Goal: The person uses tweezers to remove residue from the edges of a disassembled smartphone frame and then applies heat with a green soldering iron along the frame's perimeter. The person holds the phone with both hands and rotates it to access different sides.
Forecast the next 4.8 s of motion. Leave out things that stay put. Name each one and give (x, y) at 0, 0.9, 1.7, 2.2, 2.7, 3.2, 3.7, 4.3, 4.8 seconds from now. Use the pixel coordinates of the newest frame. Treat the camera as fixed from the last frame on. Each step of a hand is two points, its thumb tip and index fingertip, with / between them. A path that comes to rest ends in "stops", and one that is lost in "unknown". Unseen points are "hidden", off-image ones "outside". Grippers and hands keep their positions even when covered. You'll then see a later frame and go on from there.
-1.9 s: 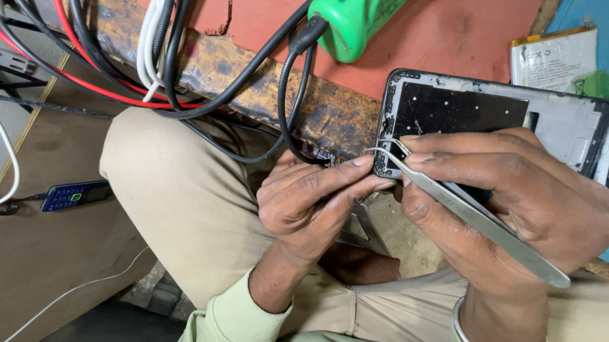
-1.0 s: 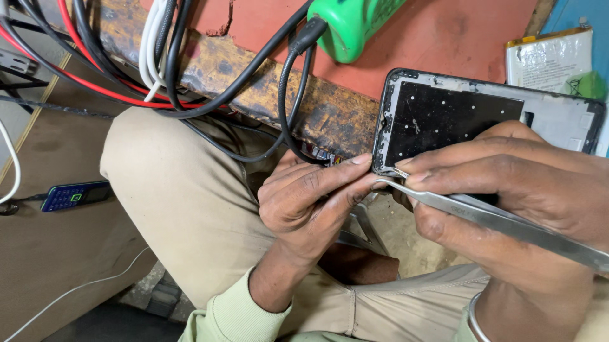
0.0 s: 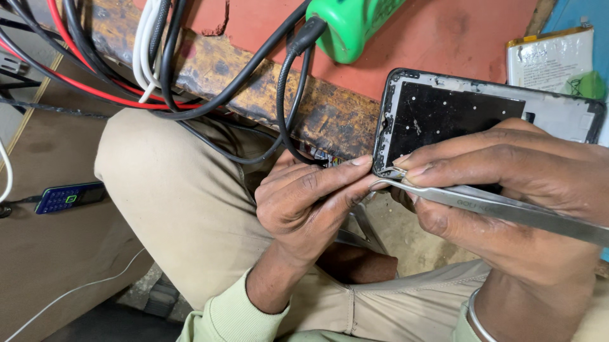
disassembled smartphone frame: (485, 128) (486, 118) (483, 123) (483, 126) (485, 124) (485, 136) (486, 137) stops
curved metal tweezers: (500, 207) (489, 171) (505, 178) (509, 186) (526, 180) (546, 234) (521, 248) (509, 255) (488, 249)
left hand: (373, 180)/(361, 159) (372, 182)/(360, 161) (362, 174)/(357, 156) (367, 177)/(359, 158) (378, 179)/(361, 153) (386, 200)/(337, 151) (422, 199)/(383, 58) (405, 188)/(378, 82) (406, 186)/(361, 64)
right hand: (412, 204)/(425, 166) (411, 169)/(426, 148) (425, 178)/(433, 157) (434, 189)/(437, 160) (462, 175)/(485, 154) (508, 222)/(517, 179) (455, 234)/(477, 206) (452, 253)/(470, 219) (425, 239)/(437, 205)

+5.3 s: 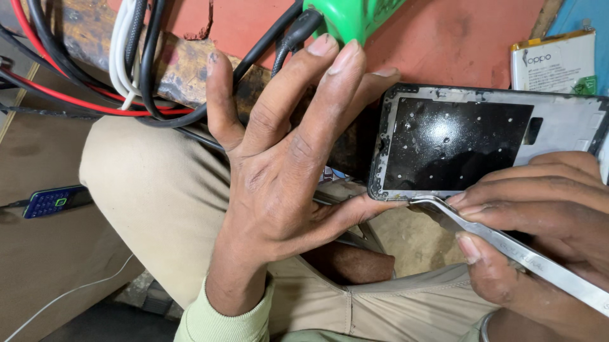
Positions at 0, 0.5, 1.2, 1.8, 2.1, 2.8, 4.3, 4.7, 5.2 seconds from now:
disassembled smartphone frame: (493, 146) (491, 145) (488, 146) (489, 148) (488, 149) (489, 149) (490, 131) stops
curved metal tweezers: (519, 253) (520, 254) (514, 270) (514, 267) (507, 276) (486, 278) (482, 214) (472, 210) (473, 213)
left hand: (409, 196)/(351, 69) (411, 198)/(354, 67) (400, 193)/(346, 68) (391, 189)/(341, 85) (391, 191)/(335, 88) (401, 187)/(339, 82) (399, 202)/(335, 66) (402, 200)/(327, 54) (406, 203)/(327, 51)
right hand: (463, 247)/(476, 211) (461, 249)/(477, 212) (446, 258)/(467, 231) (466, 268)/(478, 242) (453, 275)/(462, 243) (427, 271)/(436, 239) (409, 181)/(436, 157) (399, 163)/(428, 153) (399, 167)/(431, 150)

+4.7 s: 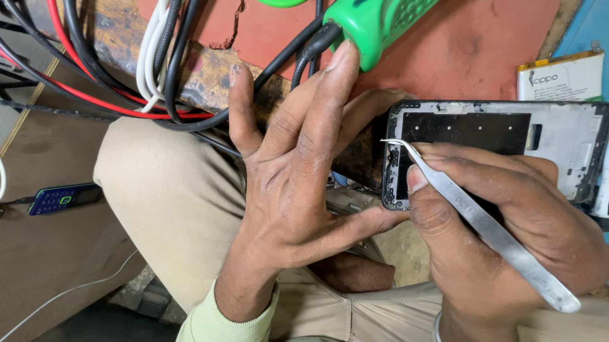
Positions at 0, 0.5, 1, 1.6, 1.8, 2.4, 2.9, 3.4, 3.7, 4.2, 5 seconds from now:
disassembled smartphone frame: (500, 144) (501, 145) (510, 125) (509, 120) (506, 120) (498, 133) (498, 127) (500, 126) (499, 127) (500, 133) (501, 126)
curved metal tweezers: (481, 222) (481, 226) (510, 202) (501, 196) (483, 198) (491, 224) (501, 217) (494, 208) (506, 214) (506, 223) (511, 211)
left hand: (411, 211)/(343, 67) (415, 214)/(343, 64) (411, 214)/(338, 62) (411, 212)/(333, 58) (412, 210)/(321, 54) (407, 206)/(307, 57) (400, 210)/(320, 52) (407, 207)/(324, 47) (408, 208)/(323, 44) (406, 207)/(329, 44) (408, 215)/(334, 47)
right hand: (409, 174)/(437, 165) (408, 178)/(440, 162) (438, 155)/(474, 144) (434, 143)/(464, 140) (419, 152)/(455, 135) (426, 184)/(466, 162) (429, 177)/(463, 162) (426, 169)/(461, 161) (429, 174)/(467, 168) (430, 188)/(474, 168) (434, 171)/(472, 166)

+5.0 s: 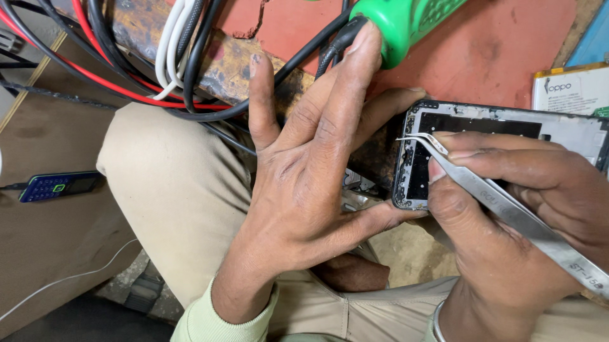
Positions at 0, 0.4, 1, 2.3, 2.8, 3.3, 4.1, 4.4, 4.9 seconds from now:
disassembled smartphone frame: (511, 131) (511, 134) (427, 159) (523, 122) (522, 124) (506, 169) (519, 175) (455, 165) (506, 171)
curved metal tweezers: (514, 215) (512, 219) (533, 182) (507, 191) (504, 204) (508, 208) (517, 211) (542, 217) outside
left hand: (415, 215)/(353, 44) (419, 214)/(356, 47) (413, 213)/(355, 47) (416, 218)/(365, 53) (405, 219)/(345, 48) (414, 214)/(340, 53) (424, 211)/(327, 46) (423, 210)/(323, 41) (421, 217)/(322, 38)
right hand: (440, 173)/(478, 169) (435, 185)/(479, 176) (453, 135)/(482, 123) (445, 129)/(475, 123) (441, 148)/(472, 142) (457, 149)/(486, 146) (461, 141)/(494, 137) (488, 149)/(519, 145) (582, 182)/(600, 164)

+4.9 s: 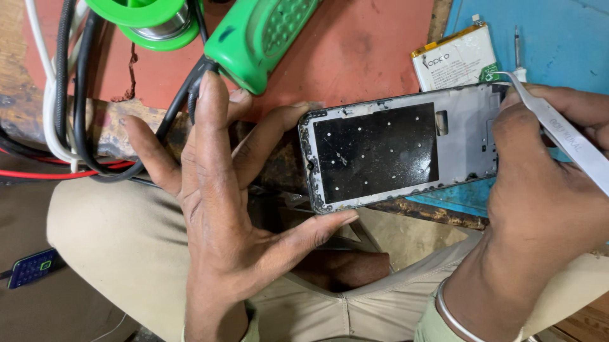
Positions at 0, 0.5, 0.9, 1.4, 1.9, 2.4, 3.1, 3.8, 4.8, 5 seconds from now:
disassembled smartphone frame: (407, 147) (415, 167) (376, 94) (367, 156) (376, 159) (383, 159) (387, 160) (388, 162) (388, 165) (384, 167)
curved metal tweezers: (566, 133) (602, 107) outside (565, 172) (544, 160) (562, 153) (551, 159) (560, 162) (521, 180) (502, 195)
left hand: (356, 207)/(197, 74) (387, 237)/(244, 88) (283, 79)/outside (358, 22)/(426, 30) (376, 7)/(446, 40) outside/(456, 32) (391, 19)/(450, 90) (395, 19)/(452, 93) (379, 45)/(439, 70) (354, 63)/(421, 68)
right hand: (517, 129)/(525, 108) (557, 114)/(557, 107) (583, 120)/(564, 120) (510, 137)/(534, 124) (487, 122)/(528, 98) (503, 110)/(528, 99) (497, 120)/(514, 104) (506, 97)/(511, 85) (474, 131)/(494, 113) (458, 140)/(478, 129)

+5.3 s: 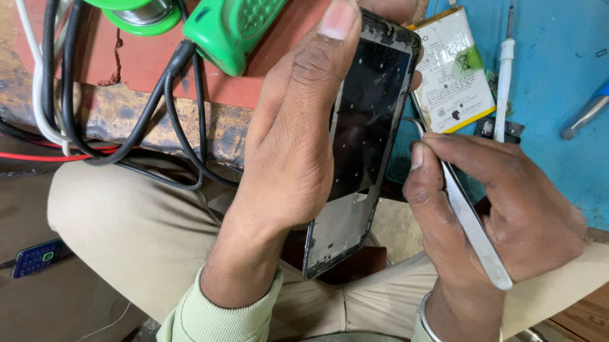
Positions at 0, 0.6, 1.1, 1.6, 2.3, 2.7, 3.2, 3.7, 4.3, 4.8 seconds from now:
disassembled smartphone frame: (362, 147) (361, 146) (363, 140) (360, 113) (366, 115) (368, 121) (364, 130) (366, 132) (366, 133) (363, 136)
curved metal tweezers: (462, 206) (428, 281) (419, 298) (483, 252) (475, 234) (459, 243) (460, 248) (449, 263) (453, 262) (440, 296)
left hand: (317, 55)/(368, 43) (315, 29)/(389, 65) (317, 8)/(396, 49) (285, 5)/outside (311, 14)/(380, 17) (332, 37)/(377, 21) (356, 71)/(369, 29) (373, 92)/(368, 38) (357, 87)/(366, 50) (358, 80)/(368, 51)
right hand: (415, 144)/(442, 138) (389, 243)/(407, 225) (384, 264)/(403, 247) (438, 214)/(474, 190) (427, 205)/(445, 180) (418, 215)/(442, 197) (411, 228)/(437, 212) (410, 252)/(430, 231) (410, 241)/(431, 228) (403, 277)/(419, 262)

